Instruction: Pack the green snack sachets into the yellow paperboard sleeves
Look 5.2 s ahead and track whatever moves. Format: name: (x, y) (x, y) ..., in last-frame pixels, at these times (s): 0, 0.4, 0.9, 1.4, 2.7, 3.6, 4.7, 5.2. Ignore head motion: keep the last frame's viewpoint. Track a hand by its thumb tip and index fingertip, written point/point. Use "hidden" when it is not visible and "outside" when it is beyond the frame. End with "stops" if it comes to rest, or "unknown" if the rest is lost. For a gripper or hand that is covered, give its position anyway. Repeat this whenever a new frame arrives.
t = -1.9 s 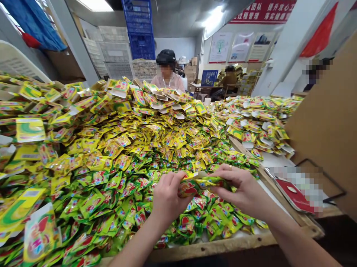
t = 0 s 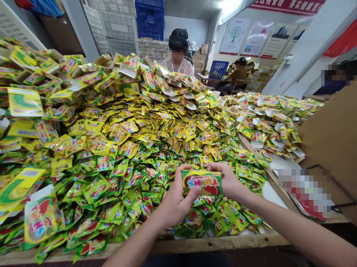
yellow paperboard sleeve: (201, 183) (198, 186) (284, 91) hidden hidden hidden hidden hidden
yellow paperboard sleeve: hidden hidden hidden hidden hidden (206, 157) (198, 179) (198, 181)
bunch of green and yellow snack sachets: hidden hidden hidden hidden (217, 178) (229, 172) (224, 176) (218, 172)
left hand: (196, 186)/(190, 168) (193, 179)/(190, 175) (189, 173)/(180, 160) (179, 164)/(181, 161) (203, 148)/(199, 145) (201, 157)/(192, 139) (200, 183)/(192, 175) (200, 186)/(196, 175)
right hand: (200, 184)/(213, 178) (209, 201)/(204, 187) (283, 109)/(261, 118) (214, 156)/(212, 149) (211, 178)/(206, 178) (230, 174)/(217, 171) (214, 180)/(211, 173) (216, 178)/(215, 171)

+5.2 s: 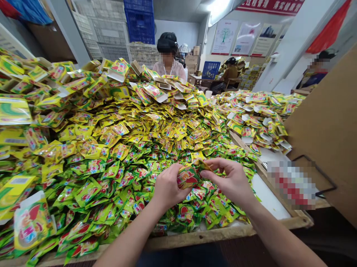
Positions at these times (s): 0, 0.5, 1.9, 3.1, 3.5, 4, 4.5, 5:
bunch of green and yellow snack sachets: hidden hidden hidden hidden hidden (193, 150) (192, 166) (197, 161)
left hand: (189, 182)/(185, 171) (187, 185)/(185, 174) (190, 179)/(185, 169) (182, 168)/(177, 158) (202, 162)/(200, 157) (195, 152)/(196, 151) (192, 160)/(186, 167) (157, 99)/(161, 92)
right hand: (201, 172)/(201, 166) (199, 183)/(207, 178) (190, 183)/(200, 177) unknown

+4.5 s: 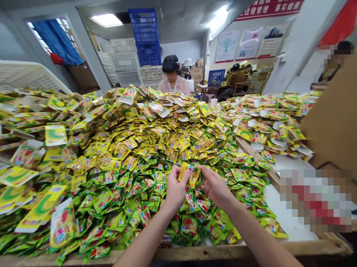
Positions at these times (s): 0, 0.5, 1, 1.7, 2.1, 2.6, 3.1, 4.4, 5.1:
yellow paperboard sleeve: hidden hidden hidden (193, 176) (191, 192) (193, 199) (193, 198) (197, 201) (199, 198)
bunch of green and yellow snack sachets: (191, 176) (199, 170) (203, 168) (223, 161) (206, 184) (200, 186) (197, 186) hidden hidden
left hand: (191, 170)/(186, 177) (160, 115)/(164, 109) (162, 108)/(163, 109) (194, 185)/(188, 167) (190, 196)/(191, 179) (192, 205)/(195, 183) (193, 205)/(194, 184) (205, 214)/(196, 188) (204, 212)/(193, 181)
right hand: (199, 170)/(194, 170) (201, 167)/(205, 167) (205, 165)/(207, 164) (221, 166)/(226, 161) (203, 188)/(202, 185) (197, 190)/(194, 189) (194, 193)/(197, 192) (200, 198)/(201, 194) (199, 199)/(209, 195)

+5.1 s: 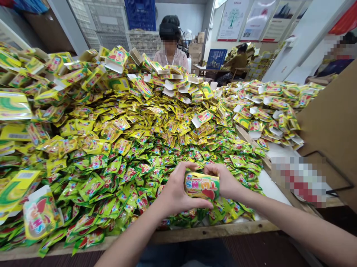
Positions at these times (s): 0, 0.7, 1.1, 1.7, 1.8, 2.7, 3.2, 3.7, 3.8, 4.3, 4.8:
yellow paperboard sleeve: (202, 185) (200, 184) (283, 68) hidden hidden hidden hidden hidden hidden hidden hidden
bunch of green and yellow snack sachets: hidden hidden hidden hidden hidden (205, 175) (202, 180) (200, 199) (197, 202) (190, 191) (191, 207)
left hand: (210, 200)/(196, 169) (194, 171)/(195, 167) (171, 154)/(168, 145) (168, 151)/(169, 149) (177, 154)/(178, 152) (201, 177)/(204, 169) (201, 186)/(190, 189) (183, 196)/(182, 199) (182, 197)/(180, 200) (181, 191)/(179, 196) (178, 217)/(185, 216)
right hand: (202, 186)/(212, 182) (203, 189)/(202, 188) (278, 88)/(259, 99) (201, 140)/(203, 142) (205, 143)/(209, 146) (207, 184)/(208, 186) (207, 192)/(213, 189) (219, 201)/(218, 202) (213, 201)/(215, 204) (202, 192)/(206, 197) (215, 188)/(204, 190)

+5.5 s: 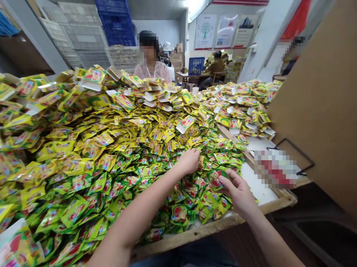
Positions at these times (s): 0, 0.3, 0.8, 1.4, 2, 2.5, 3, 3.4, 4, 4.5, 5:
yellow paperboard sleeve: hidden hidden hidden (148, 97) (175, 156) (169, 160) (179, 178) (172, 178) (173, 181) (173, 178) (229, 81)
bunch of green and yellow snack sachets: (218, 179) (225, 176) (189, 177) (181, 165) (189, 168) (202, 175) (192, 171) (179, 165) hidden hidden hidden
left hand: (197, 162)/(200, 157) (196, 157)/(197, 156) (189, 171)/(189, 171) (153, 103)/(146, 96) (160, 148)/(162, 149) (178, 172)/(169, 159) (177, 185)/(174, 169) (174, 186)/(168, 169) (176, 188)/(171, 169) (180, 189)/(170, 173) (154, 169)/(138, 158)
right hand: (218, 175)/(221, 176) (224, 171)/(226, 170) (192, 171)/(187, 171) (178, 164)/(180, 163) (192, 168)/(186, 162) (196, 181)/(193, 172) (188, 173)/(185, 166) (174, 169)/(180, 163) (169, 187)/(174, 190) (180, 175)/(182, 163) (234, 95)/(231, 103)

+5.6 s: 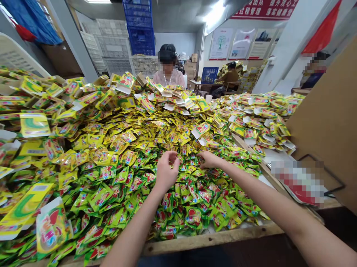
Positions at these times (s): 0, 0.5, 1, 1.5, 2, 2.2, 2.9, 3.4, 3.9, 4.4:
yellow paperboard sleeve: (209, 143) (209, 143) (209, 143) (213, 143) (213, 142) (215, 146) (190, 168) (193, 181) (191, 179) (192, 172)
bunch of green and yellow snack sachets: hidden hidden (205, 163) (230, 152) (235, 154) (231, 154) (226, 170) (207, 171) hidden hidden
left hand: (177, 158)/(177, 155) (187, 151)/(188, 150) (206, 160)/(199, 163) (208, 143)/(207, 144) (209, 148)/(208, 149) (202, 146)/(204, 149) (191, 177)/(184, 163) (193, 187)/(190, 170) (194, 185)/(188, 168) (196, 180)/(184, 162)
right hand: (200, 168)/(195, 157) (204, 165)/(199, 158) (209, 157)/(202, 162) (233, 147)/(232, 150) (235, 147)/(237, 150) (232, 151)/(231, 152) (220, 173)/(219, 165) (201, 177)/(202, 172) (192, 179)/(196, 179) (195, 172)/(195, 170)

